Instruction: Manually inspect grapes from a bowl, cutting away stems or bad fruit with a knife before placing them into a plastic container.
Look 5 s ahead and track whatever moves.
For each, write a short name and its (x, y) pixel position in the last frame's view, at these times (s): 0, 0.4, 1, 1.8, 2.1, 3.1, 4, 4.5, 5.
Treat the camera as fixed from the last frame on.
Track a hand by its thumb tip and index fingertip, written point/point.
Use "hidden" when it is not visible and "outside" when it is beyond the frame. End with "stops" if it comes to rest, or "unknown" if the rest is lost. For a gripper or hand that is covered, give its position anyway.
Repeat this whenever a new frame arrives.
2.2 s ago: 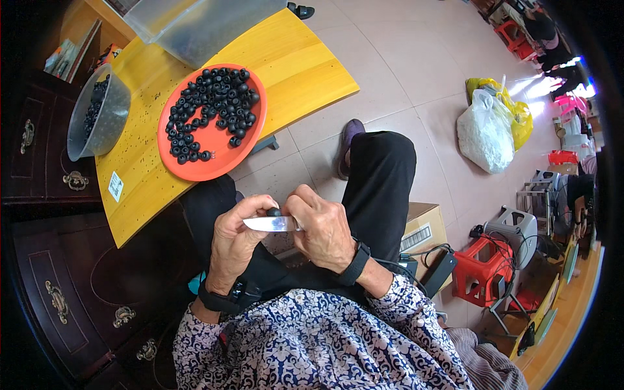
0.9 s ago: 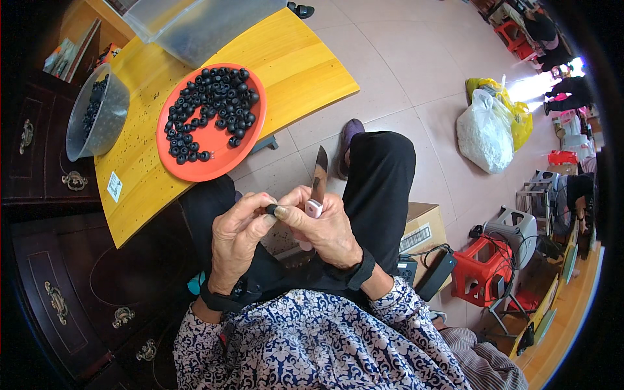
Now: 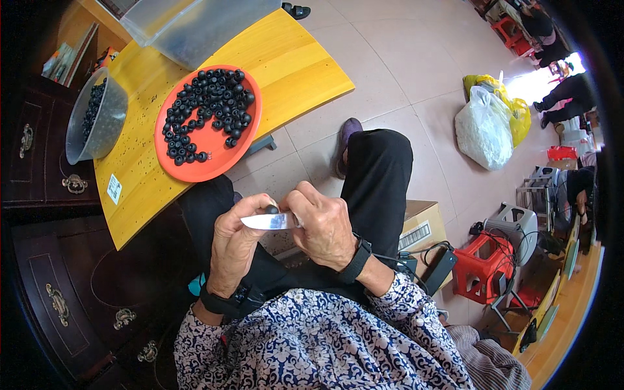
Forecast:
small paring knife: (281, 221) (281, 221) (282, 222) (291, 185) (317, 189) (306, 194) (305, 189) (308, 191) (297, 201)
dark round grape: (272, 210) (272, 210) (274, 210) (279, 230) (267, 218) (270, 221) hidden hidden hidden
dark round grape: (202, 157) (202, 157) (202, 157) (202, 157) (202, 157) (202, 157) (206, 155) (217, 174) (259, 223)
left hand: (266, 221)/(274, 201) (266, 221)/(272, 200) (268, 220)/(274, 201) (274, 229)/(280, 219) (262, 226)/(272, 212) (262, 229)/(272, 218) (200, 162)/(203, 149) (220, 189)/(216, 168) (264, 230)/(262, 209)
right hand: (293, 218)/(292, 207) (294, 218)/(293, 208) (294, 220)/(295, 209) (306, 195)/(308, 189) (287, 204)/(277, 201) (274, 206)/(272, 205) (287, 198)/(280, 196) (284, 198)/(279, 196) (266, 218)/(267, 220)

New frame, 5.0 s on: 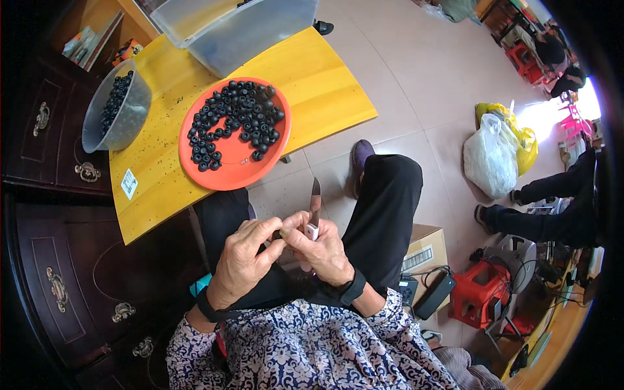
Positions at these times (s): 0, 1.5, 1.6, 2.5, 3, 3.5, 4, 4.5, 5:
small paring knife: (314, 217) (324, 220) (318, 224) (295, 238) (294, 237) (294, 236) (297, 236) (340, 204) (337, 210)
dark round grape: (277, 235) (285, 228) (285, 227) (287, 227) (286, 226) (287, 226) (291, 226) (296, 233) (294, 228)
left hand: (279, 242)/(280, 223) (283, 233)/(288, 220) (282, 233)/(288, 220) (284, 235)/(288, 222) (284, 235)/(288, 222) (286, 234)/(288, 221) (290, 233)/(291, 221) (292, 239)/(298, 226) (295, 235)/(299, 221)
right hand: (284, 231)/(283, 233) (302, 228)/(296, 224) (305, 231)/(298, 224) (299, 236)/(303, 229) (301, 235)/(303, 229) (300, 236)/(304, 229) (303, 236)/(306, 229) (322, 213)/(312, 214) (302, 226)/(301, 231)

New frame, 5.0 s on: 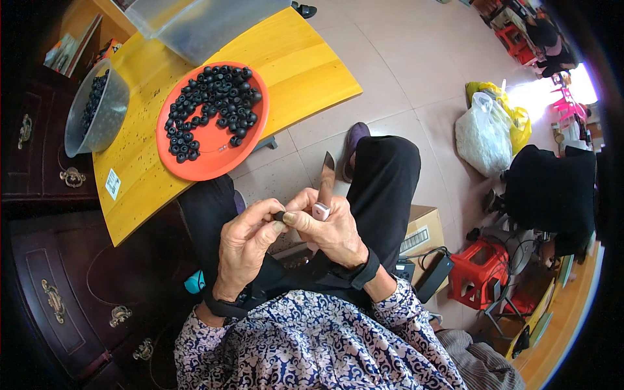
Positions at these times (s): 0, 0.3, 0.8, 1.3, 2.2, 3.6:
small paring knife: (325, 195) (308, 184) (314, 187) (319, 190) (316, 198) (322, 198)
dark round grape: (194, 145) (194, 145) (194, 145) (197, 148) (255, 195) (274, 214)
left hand: (282, 224)/(285, 208) (272, 228)/(277, 216) (80, 102)/(79, 95) (187, 151)/(193, 137) (250, 206)/(250, 184) (274, 222)/(274, 209)
right hand: (288, 214)/(288, 219) (286, 194)/(288, 211) (296, 193)/(298, 203) (300, 193)/(302, 204) (285, 206)/(282, 209) (286, 211)/(283, 211)

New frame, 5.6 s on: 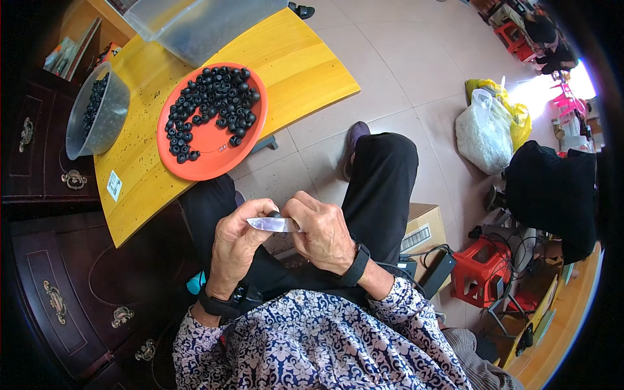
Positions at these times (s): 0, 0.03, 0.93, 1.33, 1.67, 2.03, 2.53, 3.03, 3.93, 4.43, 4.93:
small paring knife: (286, 225) (286, 225) (327, 199) (314, 198) (316, 198) (315, 195) (318, 195) (316, 195) (320, 205) (299, 231) (308, 209)
dark round grape: (181, 158) (181, 158) (181, 158) (181, 158) (181, 158) (181, 158) (181, 158) (204, 172) (253, 200) (272, 223) (271, 226)
left hand: (273, 221)/(276, 210) (273, 222)/(276, 210) (272, 225)/(280, 211) (277, 224)/(283, 208) (275, 224)/(283, 212) (279, 219)/(286, 207) (131, 157)/(133, 141) (177, 144)/(177, 134) (246, 195)/(260, 193) (258, 221)/(271, 216) (267, 226)/(271, 218)
right hand: (292, 225)/(291, 216) (292, 224)/(291, 216) (296, 213)/(287, 207) (284, 216)/(279, 207) (287, 211)/(282, 205) (290, 206)/(284, 199) (298, 198)/(296, 198) (296, 198)/(294, 197) (287, 214)/(283, 205) (274, 233)/(281, 224) (279, 220)/(276, 220)

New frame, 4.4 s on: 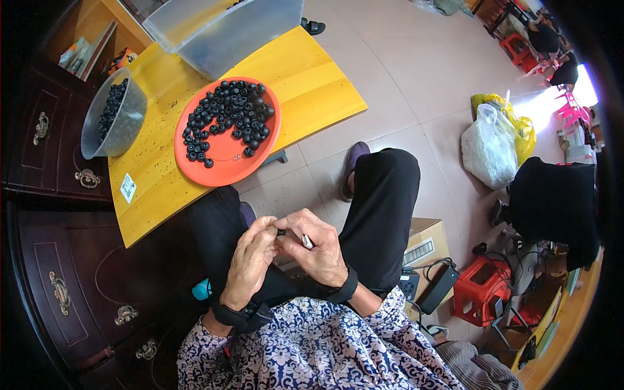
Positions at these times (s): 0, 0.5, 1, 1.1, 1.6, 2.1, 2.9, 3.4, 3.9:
small paring knife: (306, 240) (316, 220) (317, 221) (316, 223) (319, 220) (322, 220) (291, 244) (291, 243) (323, 195)
dark round grape: (281, 232) (280, 234) (282, 235) (279, 235) (279, 234) (280, 234) (278, 233) (286, 247) (293, 260)
left hand: (268, 229)/(280, 225) (276, 235)/(279, 227) (277, 241)/(276, 229) stops
right hand: (282, 241)/(290, 233) (288, 229)/(285, 229) (288, 229)/(285, 232) (288, 229)/(284, 232) (287, 230)/(284, 231) (289, 228)/(287, 230) (295, 240)/(296, 234) (296, 240)/(298, 233) (318, 204)/(315, 203)

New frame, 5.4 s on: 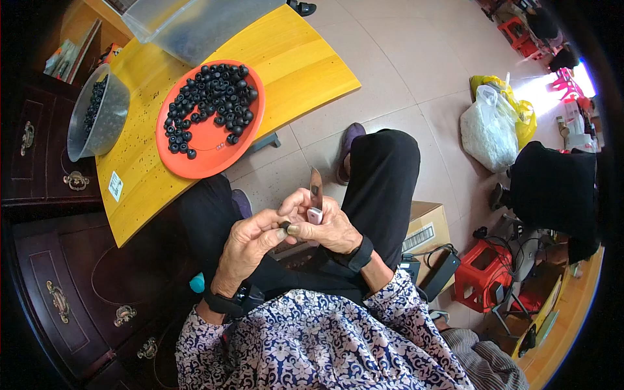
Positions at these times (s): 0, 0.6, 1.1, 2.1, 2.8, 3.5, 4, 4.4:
small paring knife: (316, 203) (295, 223) (283, 235) (316, 206) (314, 198) (310, 200) (308, 201) (320, 196)
dark round grape: (285, 225) (276, 225) (272, 224) (276, 228) hidden hidden hidden hidden
dark round grape: (232, 138) (232, 138) (232, 138) (232, 138) (232, 138) (233, 138) (234, 137) (232, 164)
left hand: (285, 229)/(293, 223) (274, 229)/(281, 220) (273, 233)/(275, 218) (275, 235)/(280, 223) (90, 141)/(97, 128) (225, 152)/(234, 139) (227, 144)/(232, 128) (228, 175)/(232, 157)
right hand: (290, 217)/(281, 214) (296, 223)/(293, 220) (289, 229)/(290, 224) (291, 220)/(283, 212) (294, 208)/(290, 204) (291, 209)/(286, 207) (292, 209)/(284, 209) (294, 203)/(286, 202)

